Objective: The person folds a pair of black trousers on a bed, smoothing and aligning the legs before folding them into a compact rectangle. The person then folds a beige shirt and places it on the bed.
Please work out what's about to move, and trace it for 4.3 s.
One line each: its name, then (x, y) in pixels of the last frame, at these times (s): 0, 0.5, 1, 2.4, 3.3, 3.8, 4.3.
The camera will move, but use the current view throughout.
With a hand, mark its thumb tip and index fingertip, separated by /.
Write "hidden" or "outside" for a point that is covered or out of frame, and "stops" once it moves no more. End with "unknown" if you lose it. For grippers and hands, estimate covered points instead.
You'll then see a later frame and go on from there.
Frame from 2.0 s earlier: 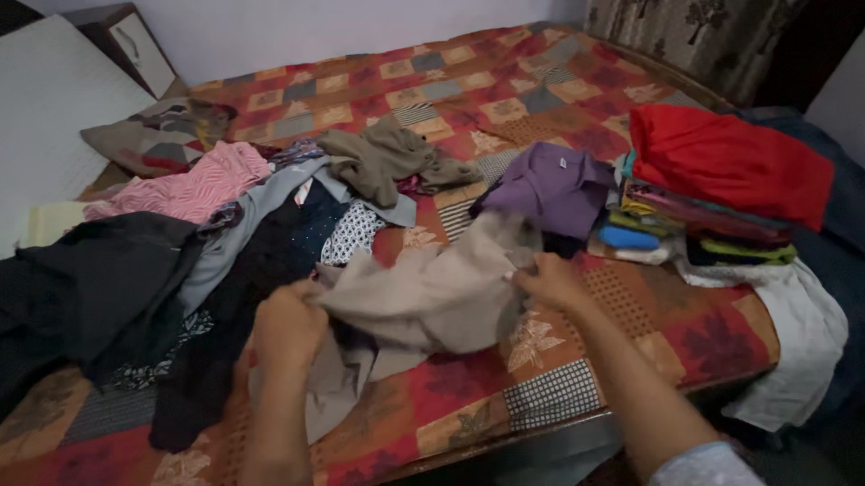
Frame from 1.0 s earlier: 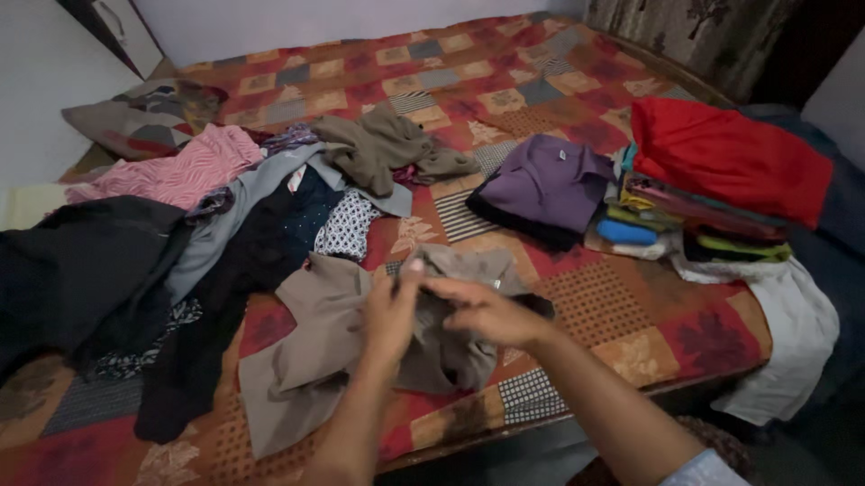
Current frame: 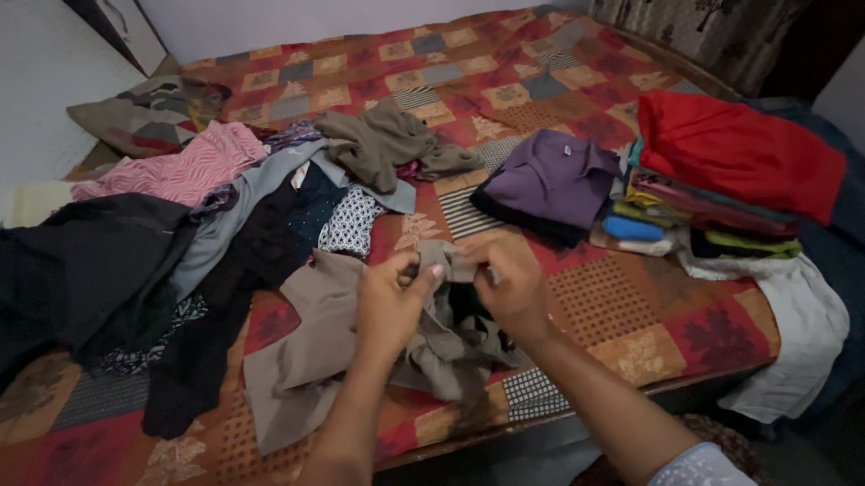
beige trousers: (426, 331) (424, 321) (426, 339) (449, 315) (439, 331) (464, 361) (445, 347)
left hand: (437, 269)/(432, 265) (401, 255)/(395, 255) (397, 328)/(353, 293) (409, 329)/(387, 304) (409, 329)/(412, 293) (449, 366)/(445, 354) (406, 284)/(406, 252)
right hand: (479, 268)/(472, 257) (484, 251)/(497, 240) (511, 307)/(506, 274) (599, 231)/(594, 215) (462, 383)/(441, 367) (483, 316)/(480, 297) (487, 243)/(477, 245)

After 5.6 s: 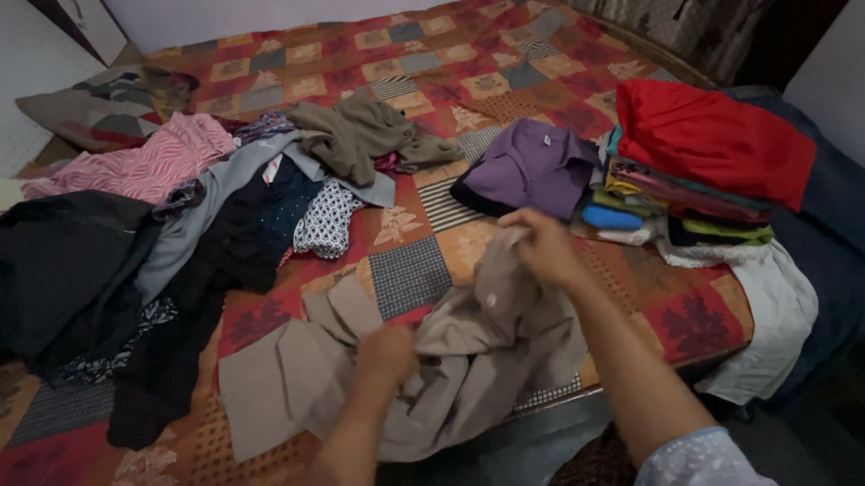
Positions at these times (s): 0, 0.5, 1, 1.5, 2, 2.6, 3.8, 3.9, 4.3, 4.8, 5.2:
beige trousers: (446, 351) (415, 305) (457, 308) (456, 292) (542, 253) (439, 273) (456, 287) (465, 286) (493, 286) (460, 214) (475, 292)
left hand: (407, 351)/(403, 348) (333, 274)/(306, 261) (389, 325)/(374, 315) (405, 357)/(402, 334) (311, 313)/(312, 324) (260, 253)/(272, 233) (264, 382)/(260, 379) (267, 358)/(262, 354) (327, 309)/(291, 279) (227, 236)/(239, 202) (201, 325)/(178, 331)
right hand: (527, 245)/(510, 229) (444, 316)/(446, 252) (557, 216)/(561, 201) (458, 364)/(453, 318) (577, 266)/(586, 237) (475, 255)/(456, 203) (503, 309)/(493, 289) (501, 293)/(501, 285) (498, 260)/(501, 247) (547, 192)/(535, 176) (490, 329)/(485, 319)

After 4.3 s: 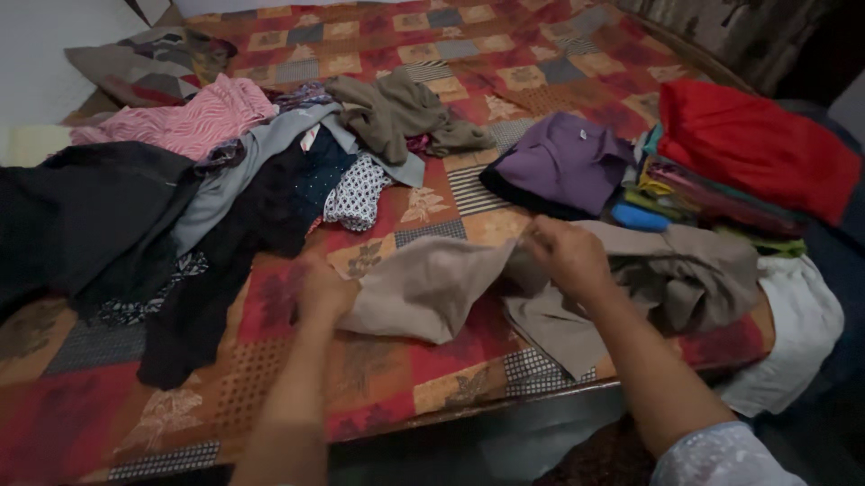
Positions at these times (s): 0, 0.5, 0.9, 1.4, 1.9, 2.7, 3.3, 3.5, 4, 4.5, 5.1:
beige trousers: (520, 270) (501, 194) (500, 275) (497, 277) (473, 279) (465, 283) (456, 293) (438, 287) (448, 291) (476, 268) (477, 282)
left hand: (353, 280)/(320, 248) (276, 195)/(291, 163) (234, 283)/(211, 287) (403, 323)/(401, 309) (420, 340)/(411, 326) (423, 345)/(411, 325) (420, 331)/(406, 313) (350, 271)/(350, 287) (407, 322)/(398, 302) (292, 244)/(290, 256) (302, 266)/(282, 247)
right hand: (529, 245)/(533, 233) (585, 181)/(575, 164) (510, 314)/(505, 304) (601, 251)/(623, 223) (568, 221)/(563, 204) (582, 232)/(597, 231) (491, 265)/(495, 279) (489, 264)/(469, 260) (522, 286)/(523, 273) (643, 214)/(646, 198) (607, 222)/(614, 193)

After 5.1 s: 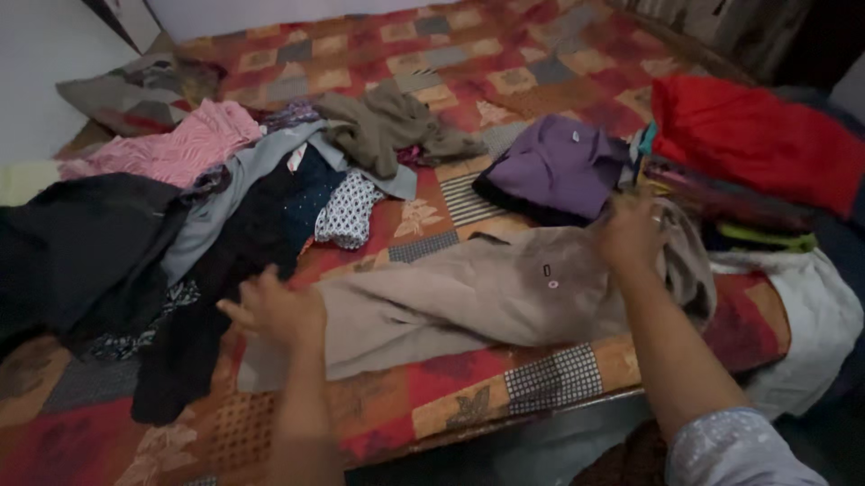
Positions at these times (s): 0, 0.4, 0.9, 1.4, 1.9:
beige trousers: (473, 294) (472, 296) (480, 289) (472, 295) (478, 273)
left hand: (293, 288)/(272, 270) (357, 336)/(350, 317) (313, 289)/(308, 281) (302, 217)/(300, 216) (252, 232)/(248, 225)
right hand: (605, 224)/(610, 194) (493, 353)/(489, 316) (555, 219)/(552, 212) (494, 307)/(508, 280) (675, 230)/(674, 206)

